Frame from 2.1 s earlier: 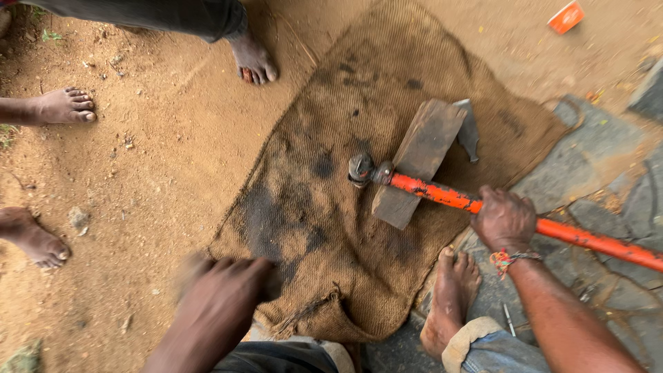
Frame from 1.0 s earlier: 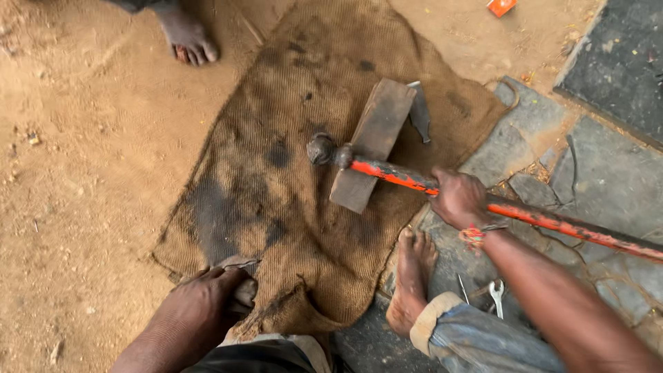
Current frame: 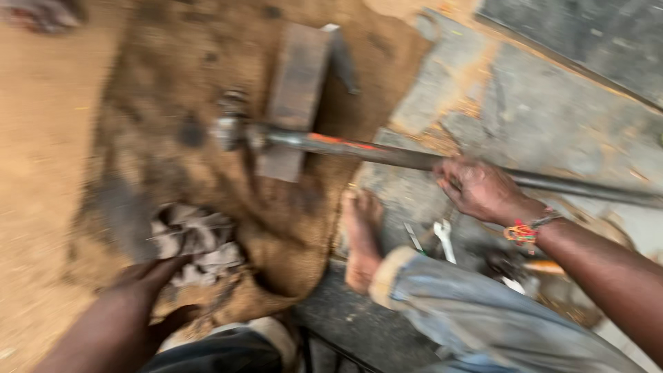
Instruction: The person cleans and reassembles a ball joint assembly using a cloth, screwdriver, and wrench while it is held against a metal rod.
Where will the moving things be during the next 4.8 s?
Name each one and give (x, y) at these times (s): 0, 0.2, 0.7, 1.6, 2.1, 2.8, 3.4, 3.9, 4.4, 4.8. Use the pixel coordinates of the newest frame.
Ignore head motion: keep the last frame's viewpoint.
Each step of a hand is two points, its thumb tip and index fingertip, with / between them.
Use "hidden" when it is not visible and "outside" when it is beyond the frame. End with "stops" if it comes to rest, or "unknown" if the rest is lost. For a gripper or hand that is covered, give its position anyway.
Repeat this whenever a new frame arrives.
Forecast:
orange metal rod with ball joint: (440, 164) (402, 148) (402, 148) (402, 148) (402, 148) (402, 148) (368, 148) (372, 143) stops
green-handled screwdriver: (416, 242) (416, 242) (429, 204) (244, 150) (262, 155) (260, 109) (301, 103) (301, 121) stops
small metal nut: (234, 96) (231, 98) (231, 98) (231, 98) (231, 98) (231, 98) hidden hidden (217, 104) (217, 102)
left hand: (190, 312)/(183, 255) (169, 308)/(158, 260) (197, 267)/(172, 232) (206, 253)/(188, 200) (205, 257)/(181, 202) (178, 167)/(185, 147) (223, 99)/(228, 98) (215, 104)/(213, 97) (225, 114)/(216, 88) (237, 107)/(208, 84)
right hand: (444, 186)/(441, 175) (471, 230)/(469, 224) (396, 206)/(392, 191) (267, 144)/(258, 134) (290, 168)/(271, 149) (287, 111)/(289, 100) (300, 143)/(315, 118) (314, 146)/(318, 118) stops

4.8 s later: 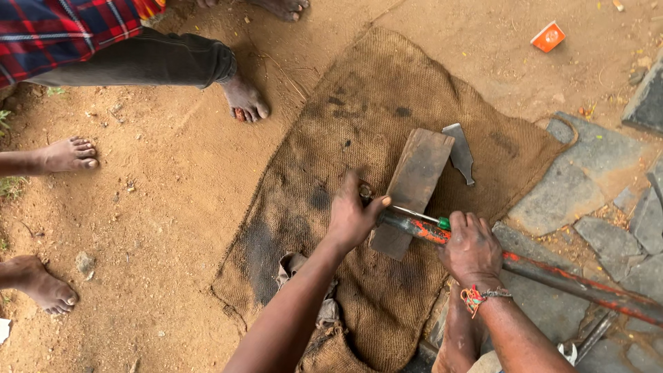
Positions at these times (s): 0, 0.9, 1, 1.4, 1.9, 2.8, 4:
black rubber dust boot: hidden hidden hidden hidden hidden (345, 179) (327, 133)
small metal nut: (365, 191) (361, 191) (363, 190) (362, 189) (364, 189) (346, 170) hidden
left hand: (382, 202)/(364, 178) (378, 199)/(363, 188) (383, 192)/(365, 177) (383, 197)/(367, 182) (383, 194)/(375, 174) (364, 176)/(359, 170) (339, 129)/(333, 122)

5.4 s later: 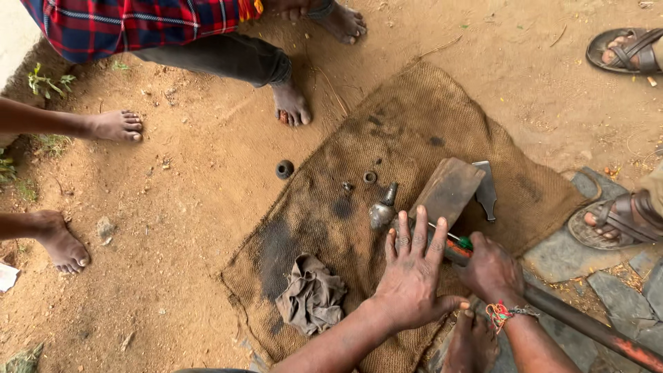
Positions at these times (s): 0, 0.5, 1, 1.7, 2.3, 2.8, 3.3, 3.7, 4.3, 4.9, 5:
orange metal rod with ball joint: (518, 287) (451, 237) (531, 293) (532, 292) (527, 294) (514, 307) (530, 275) (518, 271) (509, 259) stops
green-handled screwdriver: (456, 239) (448, 226) (459, 241) (463, 242) (460, 246) (457, 240) (454, 234) (451, 230) (422, 223) (415, 229) (415, 222)
left hand: (466, 305)/(438, 215) (441, 249)/(409, 183) (406, 186)/(390, 201) (402, 186)/(398, 189) (395, 190)/(391, 198) (372, 224)/(376, 216) (367, 228)/(372, 225) (402, 230)/(382, 199) (402, 224)/(385, 199) stops
right hand: (462, 264)/(473, 244) (451, 248)/(465, 223) (463, 266)/(477, 245) (472, 272)/(483, 252) (480, 274)/(477, 254) (470, 304)/(462, 285) (473, 278)/(499, 252) (467, 245)/(468, 231) (425, 225)/(423, 230) (416, 237)/(416, 227) (418, 232)/(418, 224)

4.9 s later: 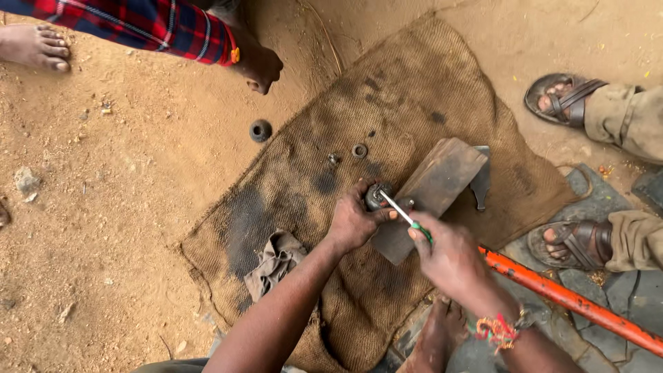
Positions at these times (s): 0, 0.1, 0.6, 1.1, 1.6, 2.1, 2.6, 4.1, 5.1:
orange metal rod with ball joint: (512, 269) (515, 270) (515, 269) (521, 275) (526, 273) (525, 274) (537, 281) (557, 292) (586, 334)
green-handled screwdriver: (412, 223) (413, 215) (411, 212) (407, 222) (410, 220) (397, 211) (399, 215) (401, 233) (403, 246)
left hand: (399, 216)/(380, 182) (397, 217)/(381, 186) (395, 219)/(383, 185) (396, 219)/(383, 186) (391, 217)/(386, 183) (391, 217)/(388, 198) (392, 220)/(389, 191) (390, 205)/(382, 204) (393, 219)/(390, 210)
right hand: (413, 233)/(413, 220) (416, 228)/(415, 217) (415, 226)/(413, 216) (405, 228)/(408, 215) (410, 229)/(403, 221) (397, 225)/(394, 217) (399, 227)/(397, 218) (395, 243)/(404, 233) (398, 272)/(412, 240)

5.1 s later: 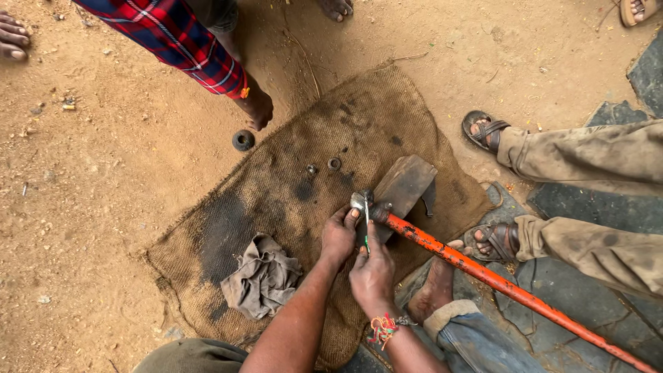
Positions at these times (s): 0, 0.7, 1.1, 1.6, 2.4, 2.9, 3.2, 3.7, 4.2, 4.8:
orange metal rod with ball joint: (489, 278) (490, 272) (486, 274) (485, 269) (478, 264) (482, 264) (470, 261) (472, 264) (477, 262) (481, 261)
green-handled screwdriver: (368, 230) (382, 223) (401, 191) (382, 214) (400, 204) (399, 204) (391, 208) (373, 201) (401, 218) (381, 210)
left hand: (356, 212)/(350, 208) (360, 213)/(355, 209) (362, 214)/(355, 210) (360, 215)/(355, 210) (357, 218)/(354, 213) (364, 215)/(342, 204) (371, 214)/(334, 197) (373, 215)/(330, 195) (372, 211)/(333, 194) (369, 215)/(339, 190)
right hand: (364, 251)/(375, 224) (380, 236)/(381, 212) (408, 197)/(398, 189) (394, 221)/(395, 203) (401, 212)/(403, 200) (412, 215)/(410, 196) (402, 219)/(398, 202) (382, 211)/(381, 197) (405, 229)/(405, 215) (387, 215)/(390, 208)

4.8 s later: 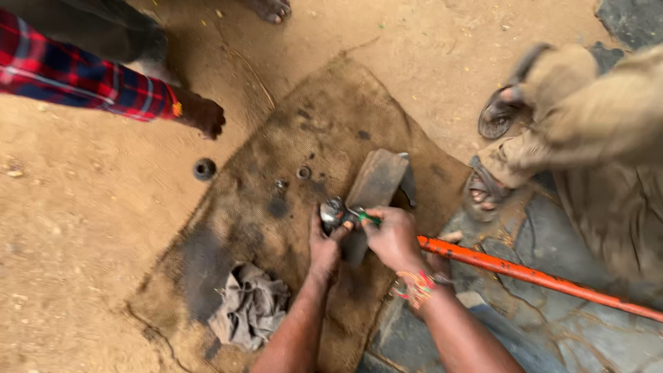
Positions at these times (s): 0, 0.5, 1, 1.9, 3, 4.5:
grey cloth rag: (249, 306) (249, 306) (249, 306) (249, 306) (292, 261) (287, 263)
green-handled screwdriver: (362, 216) (372, 218) (340, 202) (348, 200) (366, 209) (354, 211)
left hand: (350, 222)/(318, 199) (310, 211)/(329, 202) (318, 211)/(317, 201) (323, 215)/(310, 202) (339, 260)/(323, 257) (321, 220)/(316, 216)
right hand: (368, 220)/(370, 212) (378, 224)/(375, 211) (347, 209)/(343, 200) (357, 202)/(352, 196) (368, 215)/(375, 205) (360, 213)/(364, 207)

